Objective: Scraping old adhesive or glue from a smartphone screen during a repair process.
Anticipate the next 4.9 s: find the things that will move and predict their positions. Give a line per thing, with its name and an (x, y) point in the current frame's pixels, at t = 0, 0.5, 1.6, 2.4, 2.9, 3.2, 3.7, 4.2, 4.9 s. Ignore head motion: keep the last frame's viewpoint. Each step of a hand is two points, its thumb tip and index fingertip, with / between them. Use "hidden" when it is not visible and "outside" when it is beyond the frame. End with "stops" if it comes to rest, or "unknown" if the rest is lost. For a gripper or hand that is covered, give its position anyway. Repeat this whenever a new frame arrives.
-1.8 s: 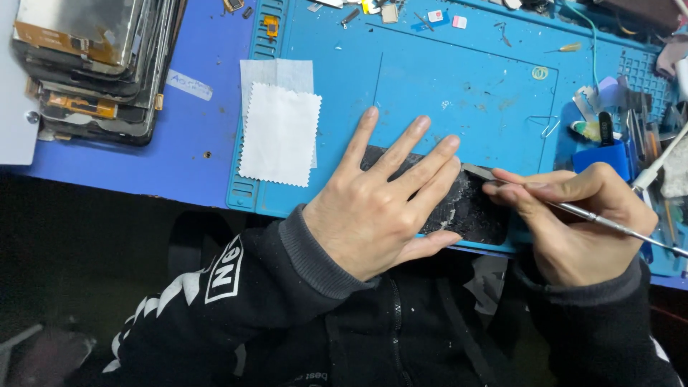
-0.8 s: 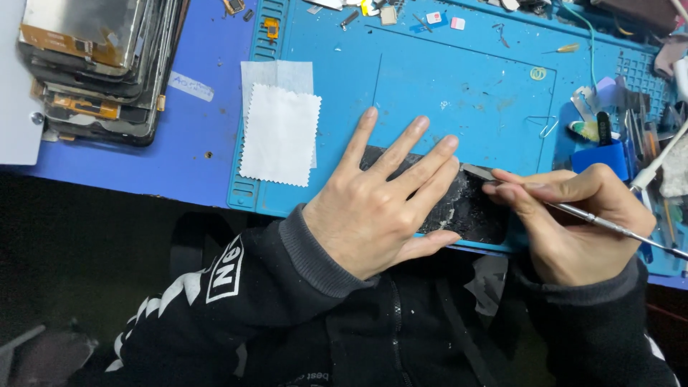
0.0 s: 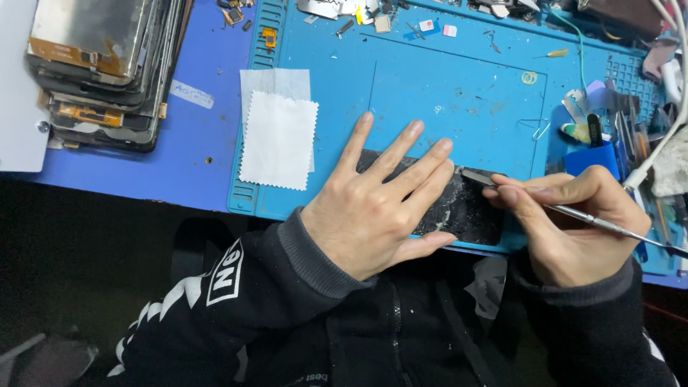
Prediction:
left hand: (451, 246)/(442, 165) (453, 246)/(444, 167) (452, 245)/(442, 165) (452, 245)/(445, 166) (458, 241)/(457, 160) (458, 243)/(455, 160) (457, 242)/(453, 159) stops
right hand: (514, 186)/(545, 207) (510, 182)/(541, 200) (509, 186)/(540, 206) (516, 184)/(544, 206) (511, 185)/(533, 196) (507, 183)/(525, 192) (513, 184)/(536, 200) (516, 179)/(537, 193) (512, 177)/(534, 192)

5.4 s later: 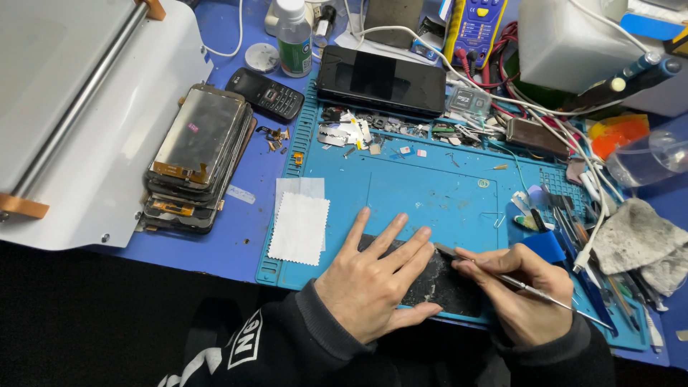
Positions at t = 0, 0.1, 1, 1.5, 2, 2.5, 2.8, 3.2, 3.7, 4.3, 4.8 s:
metal scraper tool with flat blade: (525, 286) (540, 285) (537, 279) (534, 280) (539, 276) (541, 276) (543, 277) (540, 279) (542, 277) (537, 258) (536, 261)
right hand: (471, 268)/(486, 274) (478, 268)/(495, 276) (480, 262)/(496, 268) (478, 263)/(493, 268) (483, 264)/(496, 264) (487, 262)/(502, 252) (483, 263)/(499, 255) (481, 266)/(502, 254) (487, 265)/(511, 245) (484, 261)/(496, 253) (481, 262)/(494, 253)

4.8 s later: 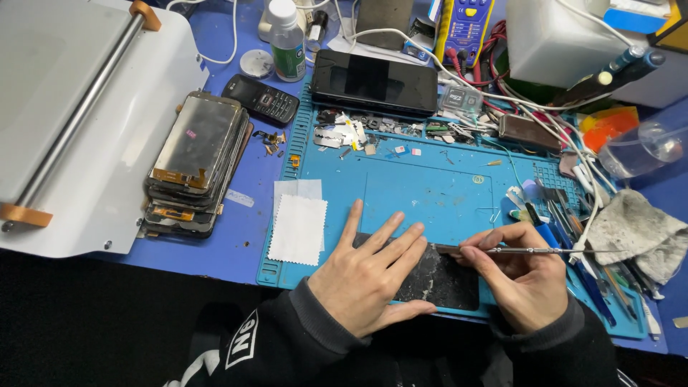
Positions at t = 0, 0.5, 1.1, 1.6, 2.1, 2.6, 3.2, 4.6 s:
metal scraper tool with flat blade: (529, 250) (531, 254) (535, 254) (522, 263) (518, 265) (510, 265) (520, 271) (523, 276)
right hand: (475, 253)/(488, 244) (475, 257)/(489, 247) (482, 256)/(492, 250) (477, 254)/(497, 257) (472, 253)/(496, 260) (467, 254)/(488, 260) (472, 259)/(492, 267) (469, 267)/(480, 269)

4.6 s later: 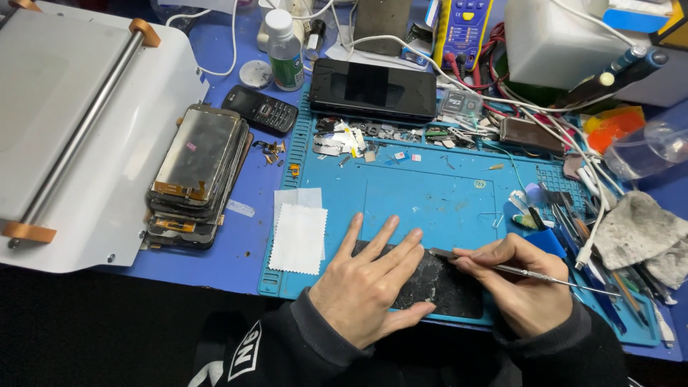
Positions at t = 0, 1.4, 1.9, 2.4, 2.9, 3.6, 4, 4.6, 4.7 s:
metal scraper tool with flat blade: (523, 272) (528, 269) (534, 270) (514, 267) (510, 266) (504, 268) (505, 273) stops

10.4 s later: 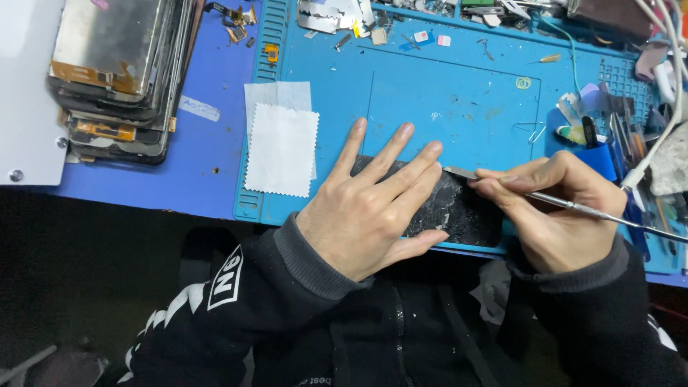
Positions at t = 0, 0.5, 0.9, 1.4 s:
metal scraper tool with flat blade: (565, 204) (568, 202) (564, 203) (598, 197)
right hand: (496, 182)/(520, 193) (497, 184)/(511, 190) (490, 184)/(504, 187) (512, 176)/(530, 174)

